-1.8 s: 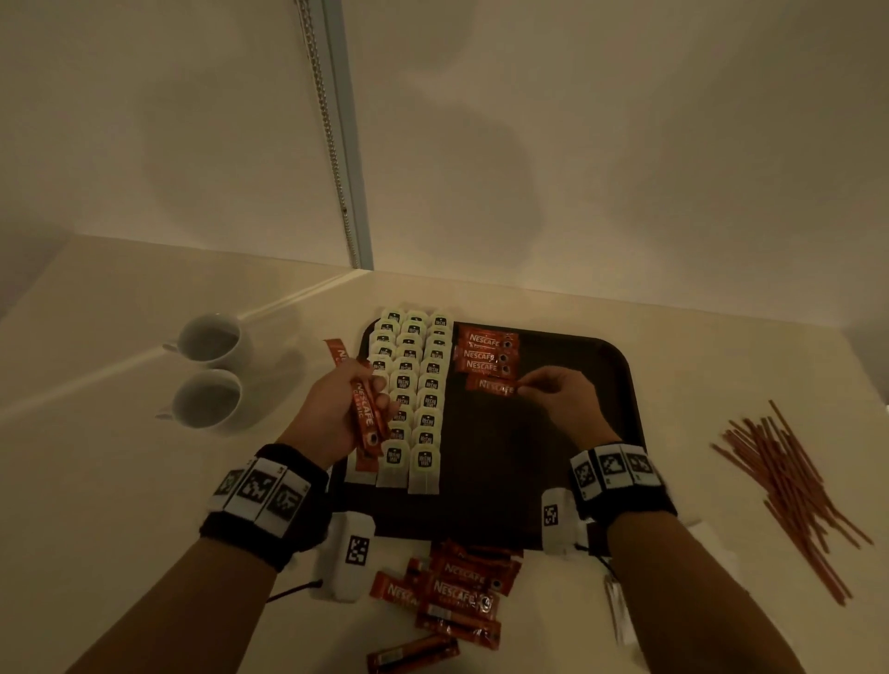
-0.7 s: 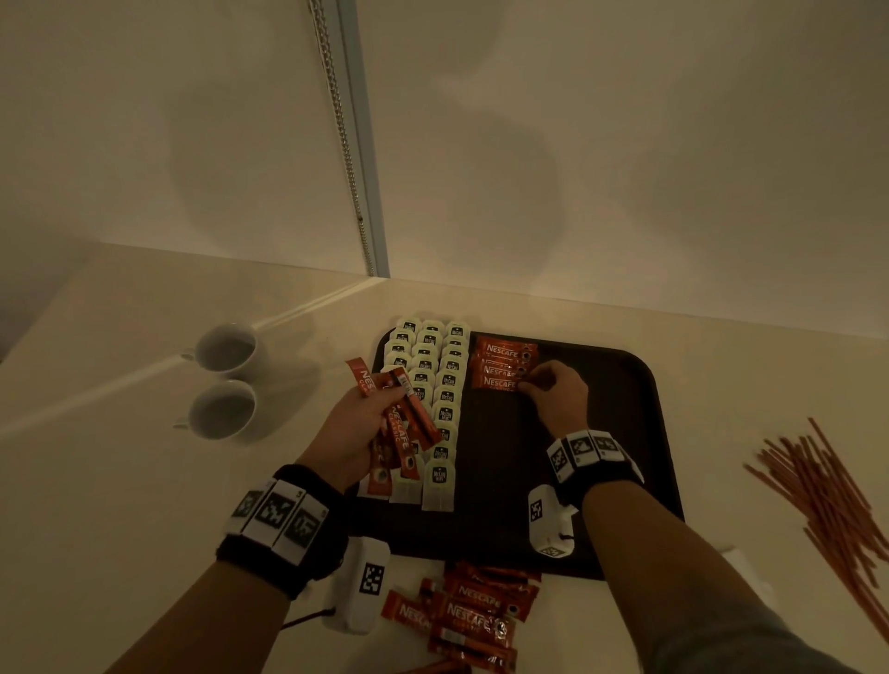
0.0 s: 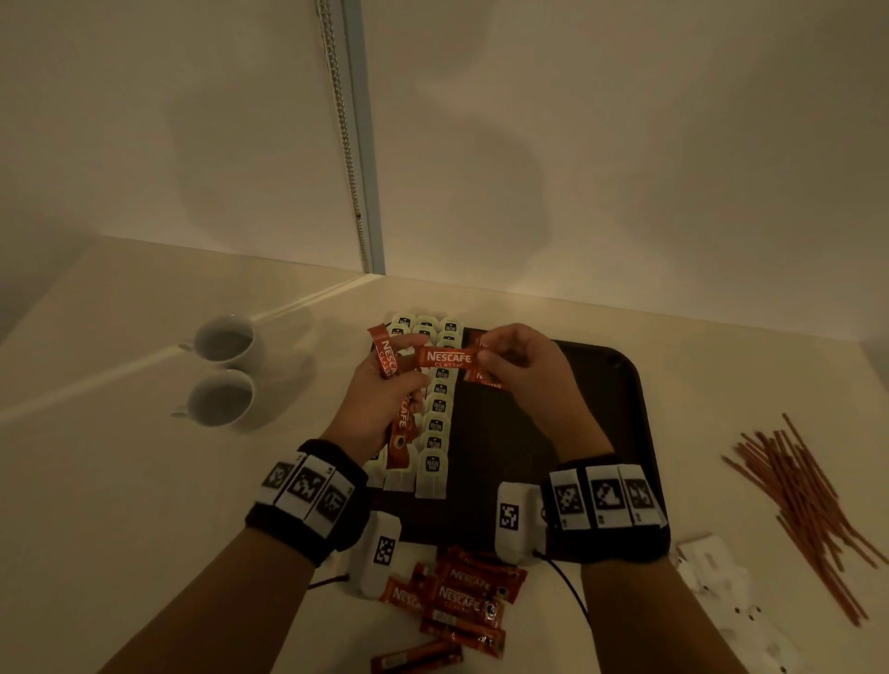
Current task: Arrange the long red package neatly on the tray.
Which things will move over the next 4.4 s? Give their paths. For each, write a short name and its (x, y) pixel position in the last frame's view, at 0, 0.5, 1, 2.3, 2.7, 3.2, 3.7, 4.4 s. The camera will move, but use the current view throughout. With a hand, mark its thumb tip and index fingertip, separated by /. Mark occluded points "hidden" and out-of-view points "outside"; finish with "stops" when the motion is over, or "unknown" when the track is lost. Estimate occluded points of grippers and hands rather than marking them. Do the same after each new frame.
bunch of red Nescafe sachets: (397, 403) (395, 388) (386, 398) (401, 393) (410, 403) (397, 404) (377, 415) (371, 415)
red Nescafe sachet: (449, 359) (455, 357) (497, 373) (489, 378) (489, 379) (490, 380) (490, 380) hidden
red Nescafe sachet: hidden hidden hidden (420, 377) (432, 364) (450, 363) (489, 364) (491, 385)
left hand: (427, 374)/(430, 342) (441, 356)/(439, 347) (393, 339)/(408, 355) (397, 352)/(407, 338) (419, 354)/(422, 344) (429, 369)/(432, 360) (397, 339)/(413, 348) (383, 343)/(404, 350)
right hand: (484, 356)/(482, 344) (491, 356)/(487, 345) (526, 381)/(526, 373) (510, 372)/(518, 363) (454, 372)/(454, 362) (475, 352)/(473, 341) (514, 369)/(516, 363) (512, 387)/(517, 378)

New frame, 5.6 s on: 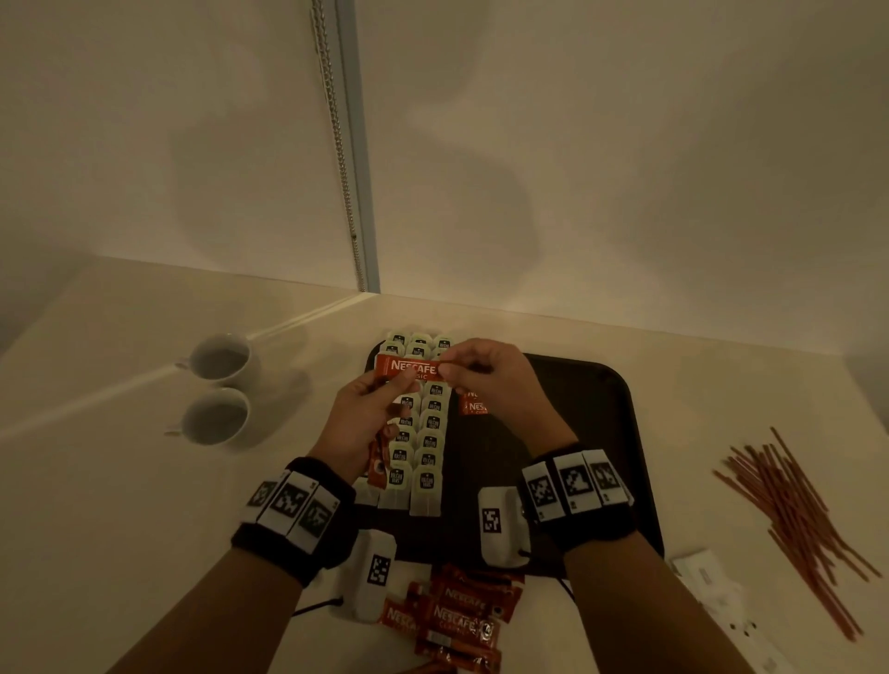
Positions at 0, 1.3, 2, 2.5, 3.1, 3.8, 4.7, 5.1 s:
bunch of red Nescafe sachets: (378, 454) (363, 441) (383, 412) hidden hidden hidden hidden hidden
red Nescafe sachet: (413, 368) (482, 403) (480, 413) (480, 413) (480, 413) (480, 413) (480, 413) hidden
red Nescafe sachet: hidden hidden hidden (409, 367) (434, 378) (452, 392) (492, 430) (484, 413)
red Nescafe sachet: hidden hidden hidden (415, 400) (387, 443) (385, 452) (379, 429) (393, 426)
left hand: (410, 367)/(414, 368) (376, 373)/(387, 378) (370, 356)/(388, 346) (370, 346)/(403, 343) (395, 349)/(415, 365) (436, 384)/(438, 375) (372, 392)/(383, 370) (381, 389)/(399, 384)
right hand: (443, 368)/(441, 358) (503, 409)/(507, 399) (465, 382)/(464, 387) (416, 370)/(421, 369) (462, 360)/(455, 343) (476, 385)/(469, 379) (512, 435)/(514, 425) (503, 418)/(509, 408)

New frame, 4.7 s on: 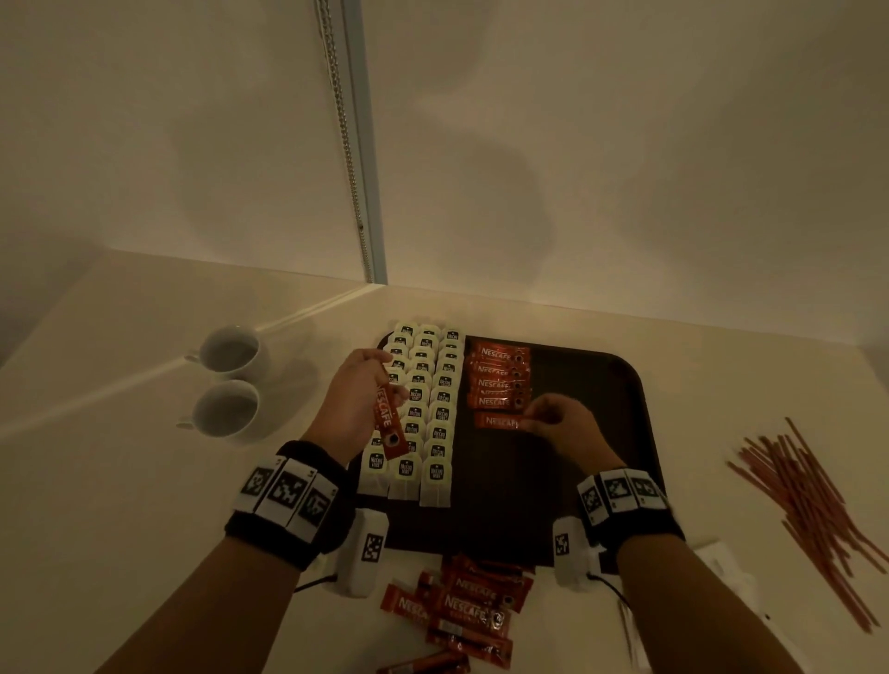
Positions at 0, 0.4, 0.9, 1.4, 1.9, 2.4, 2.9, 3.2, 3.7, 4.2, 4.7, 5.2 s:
red Nescafe sachet: (501, 421) (493, 404) (494, 405) (493, 412) (493, 412) (493, 412) hidden hidden hidden hidden hidden hidden
red Nescafe sachet: (389, 420) (403, 417) (433, 392) (441, 373) (454, 371) (500, 424) (491, 410) stops
bunch of red Nescafe sachets: (472, 611) (472, 611) (472, 611) (472, 611) (472, 611) (472, 611) (472, 611) (472, 611) (472, 611) (454, 603) (450, 595) (445, 490)
left hand: (381, 383)/(391, 361) (390, 380)/(409, 375) (405, 386)/(416, 374) (423, 368)/(426, 360) (436, 371)/(436, 358) (318, 456)/(335, 452) (240, 542)/(262, 535) (227, 548)/(250, 541) (219, 588)/(244, 579) (191, 655)/(221, 647) (191, 659)/(218, 650) (279, 533)/(301, 528)
right hand: (521, 426)/(523, 416) (512, 409)/(518, 399) (512, 408)/(523, 395) (463, 372)/(458, 359) (473, 364)/(468, 356) (527, 422)/(526, 415) (514, 412)/(520, 402) (514, 409)/(522, 398) (460, 577)/(465, 535) (455, 641)/(468, 557) (459, 613)/(462, 578) (452, 528)/(449, 488)

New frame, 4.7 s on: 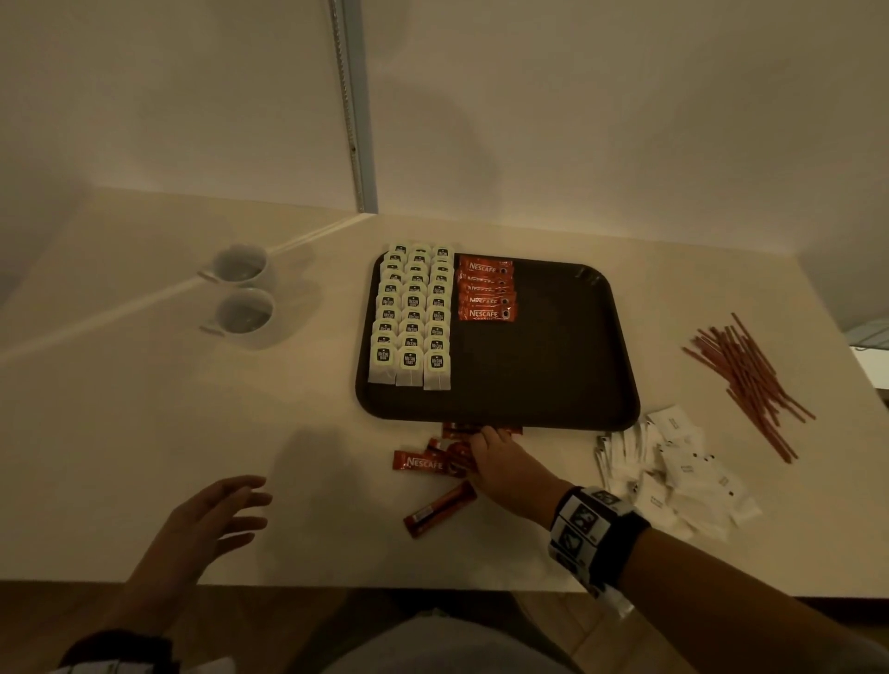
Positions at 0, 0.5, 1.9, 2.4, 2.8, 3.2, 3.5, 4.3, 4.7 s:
bunch of red Nescafe sachets: (454, 454) (450, 347) (425, 285) (428, 282) (394, 268) (394, 283) (394, 283) (406, 272) (414, 276)
red Nescafe sachet: hidden hidden (487, 209) (495, 211) (495, 240) (488, 302) (484, 297) (491, 266) (491, 266)
left hand: (245, 491)/(266, 486) (314, 381)/(331, 379) (452, 248)/(448, 263) (460, 253)/(458, 253) (418, 233)/(417, 246) (395, 261)/(397, 264) (392, 266)/(395, 261) (420, 258)/(428, 254) (422, 243)/(436, 254)
right hand: (463, 464)/(464, 442) (457, 373)/(452, 348) (497, 221)/(493, 226) (499, 234)/(498, 228) (507, 274)/(508, 266) (501, 323)/(497, 314) (500, 313)/(500, 306) (452, 272)/(452, 269) (457, 281)/(450, 273)

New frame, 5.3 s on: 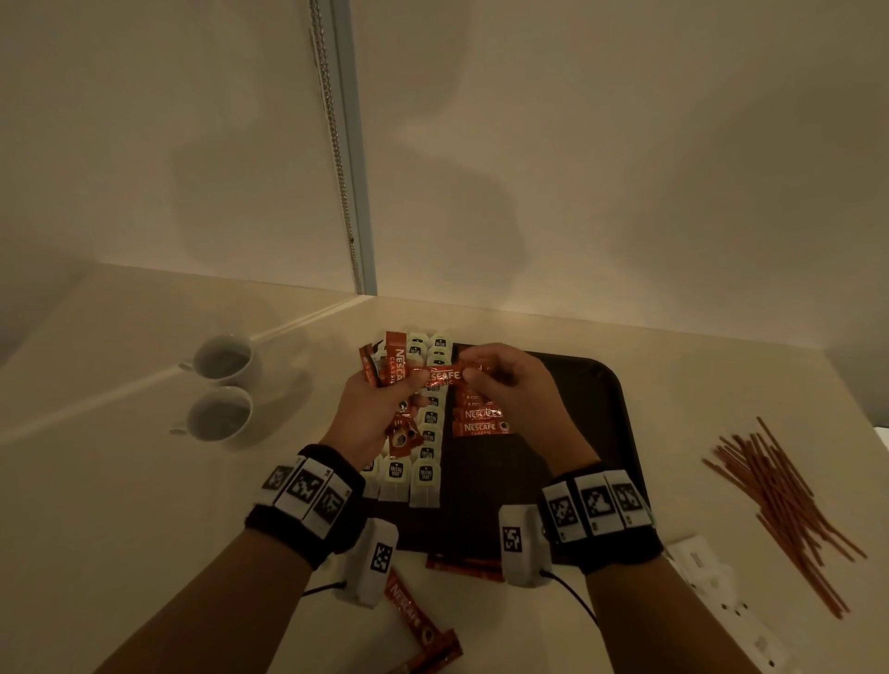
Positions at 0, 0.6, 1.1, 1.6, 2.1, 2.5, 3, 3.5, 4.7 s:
bunch of red Nescafe sachets: (397, 395) (399, 384) (368, 406) (370, 412) (377, 422) (393, 429) (389, 434) (386, 423) (360, 421)
red Nescafe sachet: (443, 375) (449, 371) (491, 436) (478, 427) (477, 426) (472, 434) (472, 434) (472, 434) hidden
red Nescafe sachet: hidden hidden hidden hidden (390, 372) (411, 363) (427, 379) (420, 368) (478, 429)
left hand: (424, 374)/(423, 366) (427, 367)/(425, 359) (388, 364)/(390, 372) (388, 374)/(389, 378) (399, 383)/(410, 372) (426, 381)/(428, 377) (423, 379)/(422, 379) (421, 365)/(416, 366) (384, 367)/(380, 376)
right hand: (470, 372)/(463, 359) (475, 369)/(469, 357) (515, 441)/(508, 431) (498, 429)/(498, 418) (495, 424)/(501, 413) (433, 392)/(439, 380) (460, 353)/(458, 344) (461, 358)/(463, 352) (498, 433)/(504, 421)

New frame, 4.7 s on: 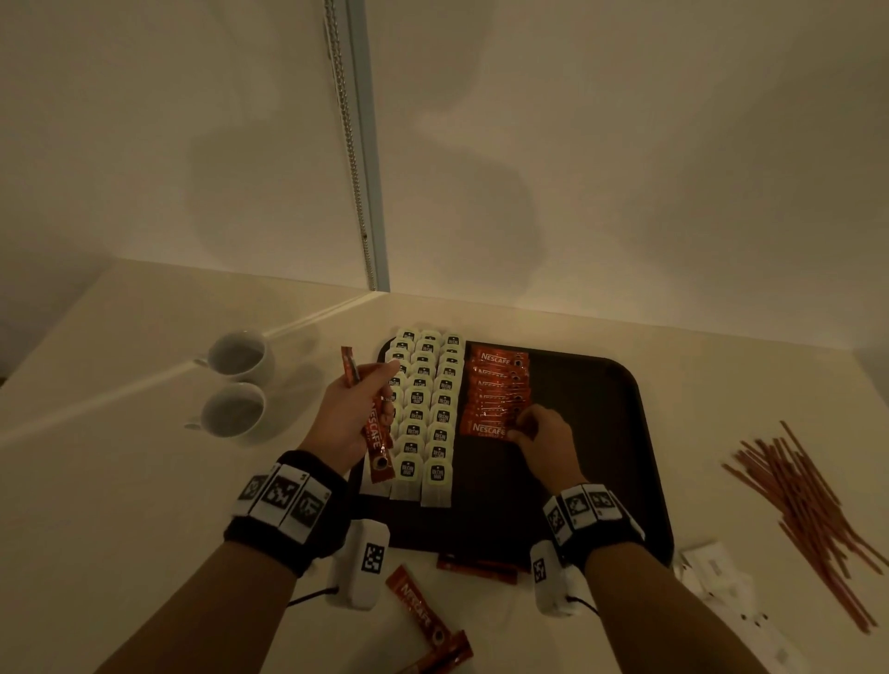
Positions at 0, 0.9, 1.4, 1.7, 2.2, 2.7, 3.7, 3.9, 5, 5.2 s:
bunch of red Nescafe sachets: (372, 421) (388, 372) (405, 380) (413, 375) (410, 374) (389, 382) (389, 395) (385, 387) (400, 355) (406, 348)
red Nescafe sachet: (490, 429) (486, 447) (486, 447) (486, 447) (486, 447) (486, 447) hidden hidden hidden hidden
red Nescafe sachet: hidden (425, 386) (448, 360) (450, 353) (466, 351) (478, 371) (486, 438) (486, 439) (489, 447) (489, 447)
red Nescafe sachet: hidden hidden hidden hidden hidden hidden hidden (414, 396) (451, 361) (454, 360)
left hand: (396, 366)/(392, 376) (400, 346)/(412, 348) (440, 358)/(435, 363) (446, 358)/(447, 339) (441, 353)/(445, 346) (401, 335)/(420, 347) (396, 374)/(414, 363) (406, 375)/(418, 362) (441, 358)/(443, 358) (446, 353)/(448, 352)
right hand: (511, 433)/(517, 421) (438, 386)/(441, 373) (468, 350)/(463, 348) (476, 329)/(477, 323) (481, 344)/(481, 334) (510, 373)/(512, 366) (508, 439)/(514, 430) (509, 438)/(517, 429) (470, 345)/(466, 339) (470, 350)/(469, 343)

